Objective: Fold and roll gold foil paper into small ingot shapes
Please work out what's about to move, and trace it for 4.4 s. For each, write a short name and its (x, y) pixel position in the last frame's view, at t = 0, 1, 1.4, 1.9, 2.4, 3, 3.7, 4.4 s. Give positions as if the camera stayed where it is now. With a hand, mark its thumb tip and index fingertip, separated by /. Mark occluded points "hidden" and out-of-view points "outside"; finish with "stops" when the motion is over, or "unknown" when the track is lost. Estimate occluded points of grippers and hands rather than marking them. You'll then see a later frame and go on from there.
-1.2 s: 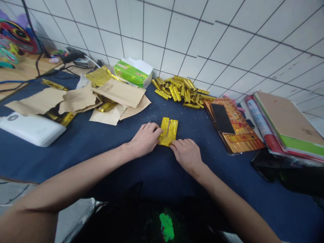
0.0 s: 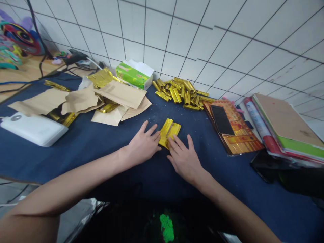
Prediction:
gold foil paper sheet: (169, 134) (169, 136) (169, 137) (169, 137) (170, 141) stops
left hand: (161, 148)/(162, 138) (159, 146)/(160, 136) (159, 143)/(159, 132) (155, 135)/(154, 129) (155, 134)/(153, 131) (157, 136)/(154, 135) (158, 136)/(156, 137) (159, 134)/(157, 136)
right hand: (168, 155)/(166, 145) (160, 168)/(158, 152) (160, 174)/(159, 154) (159, 175)/(159, 155) (151, 186)/(151, 160) (151, 181)/(151, 160) (153, 180)/(152, 160) (181, 133)/(182, 131)

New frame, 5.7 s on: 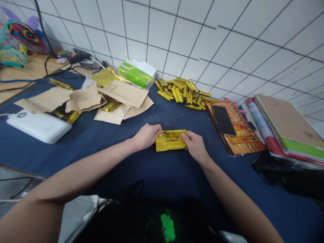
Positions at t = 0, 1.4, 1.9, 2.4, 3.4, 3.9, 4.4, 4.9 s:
gold foil paper sheet: (171, 140) (170, 151) (173, 157) (170, 152) (166, 146) stops
left hand: (161, 131)/(160, 136) (166, 137)/(161, 141) (166, 143)/(161, 146) (161, 135)/(161, 137) (161, 128)/(159, 133) (158, 129)/(156, 129) (159, 138)/(161, 137) (159, 139)/(161, 138)
right hand: (183, 133)/(184, 139) (168, 136)/(171, 143) (169, 135)/(171, 142) (173, 130)/(173, 138) (175, 128)/(173, 135) (172, 130)/(173, 134) (172, 132)/(171, 131) (167, 143)/(165, 134)

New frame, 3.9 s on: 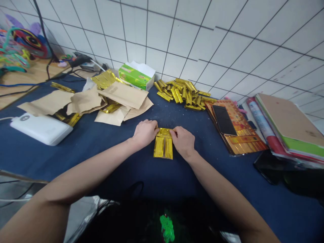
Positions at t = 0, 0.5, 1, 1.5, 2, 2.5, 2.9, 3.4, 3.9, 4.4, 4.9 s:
left hand: (157, 130)/(156, 130) (159, 138)/(161, 137) (159, 140)/(160, 139) (156, 142)/(158, 138) (157, 139)/(156, 138) (159, 143)/(162, 135) (160, 147)/(165, 135) (161, 149)/(165, 135) (162, 151)/(167, 139) stops
right hand: (171, 130)/(172, 135) (171, 132)/(170, 131) (167, 143)/(164, 134) (170, 144)/(168, 136) (170, 144)/(167, 136) (167, 151)/(168, 135) (166, 152)/(168, 135) unknown

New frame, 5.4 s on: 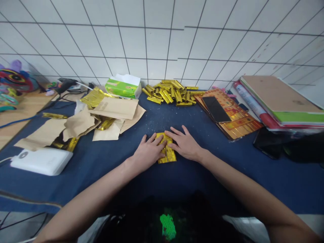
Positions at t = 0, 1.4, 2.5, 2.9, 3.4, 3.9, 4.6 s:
right hand: (167, 144)/(163, 133) (170, 154)/(166, 136) (169, 153)/(167, 137) (171, 154)/(169, 151) (171, 154)/(168, 151) (171, 142)/(165, 139) (170, 157)/(167, 136)

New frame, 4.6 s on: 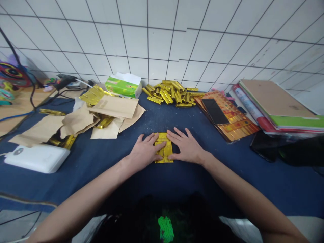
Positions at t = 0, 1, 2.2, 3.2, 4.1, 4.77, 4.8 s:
gold foil paper sheet: (164, 148) (163, 147) (163, 148) (163, 141) stops
left hand: (161, 155)/(165, 143) (160, 162)/(163, 156) (152, 163)/(161, 151) (159, 149)/(160, 145) (162, 150)/(163, 149) (159, 151)/(166, 148) (159, 151)/(165, 148)
right hand: (169, 157)/(165, 136) (165, 161)/(161, 140) (173, 157)/(168, 157) (172, 147)/(169, 144) stops

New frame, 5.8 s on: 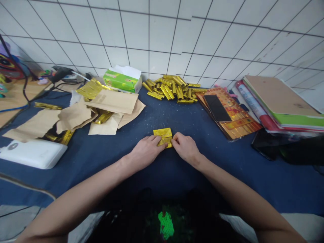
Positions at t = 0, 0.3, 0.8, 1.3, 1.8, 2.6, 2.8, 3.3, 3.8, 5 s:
left hand: (160, 148)/(166, 145) (160, 148)/(166, 145) (159, 148)/(166, 145) (170, 171)/(167, 143) (174, 185)/(169, 149) (165, 165)/(167, 149) (163, 167)/(169, 148) (164, 169)/(167, 146) stops
right hand: (174, 140)/(173, 142) (176, 138)/(174, 137) (171, 144)/(164, 135) (172, 144)/(164, 135) (172, 144)/(164, 135) (173, 143)/(163, 135) (175, 143)/(163, 136) (173, 140)/(174, 140) stops

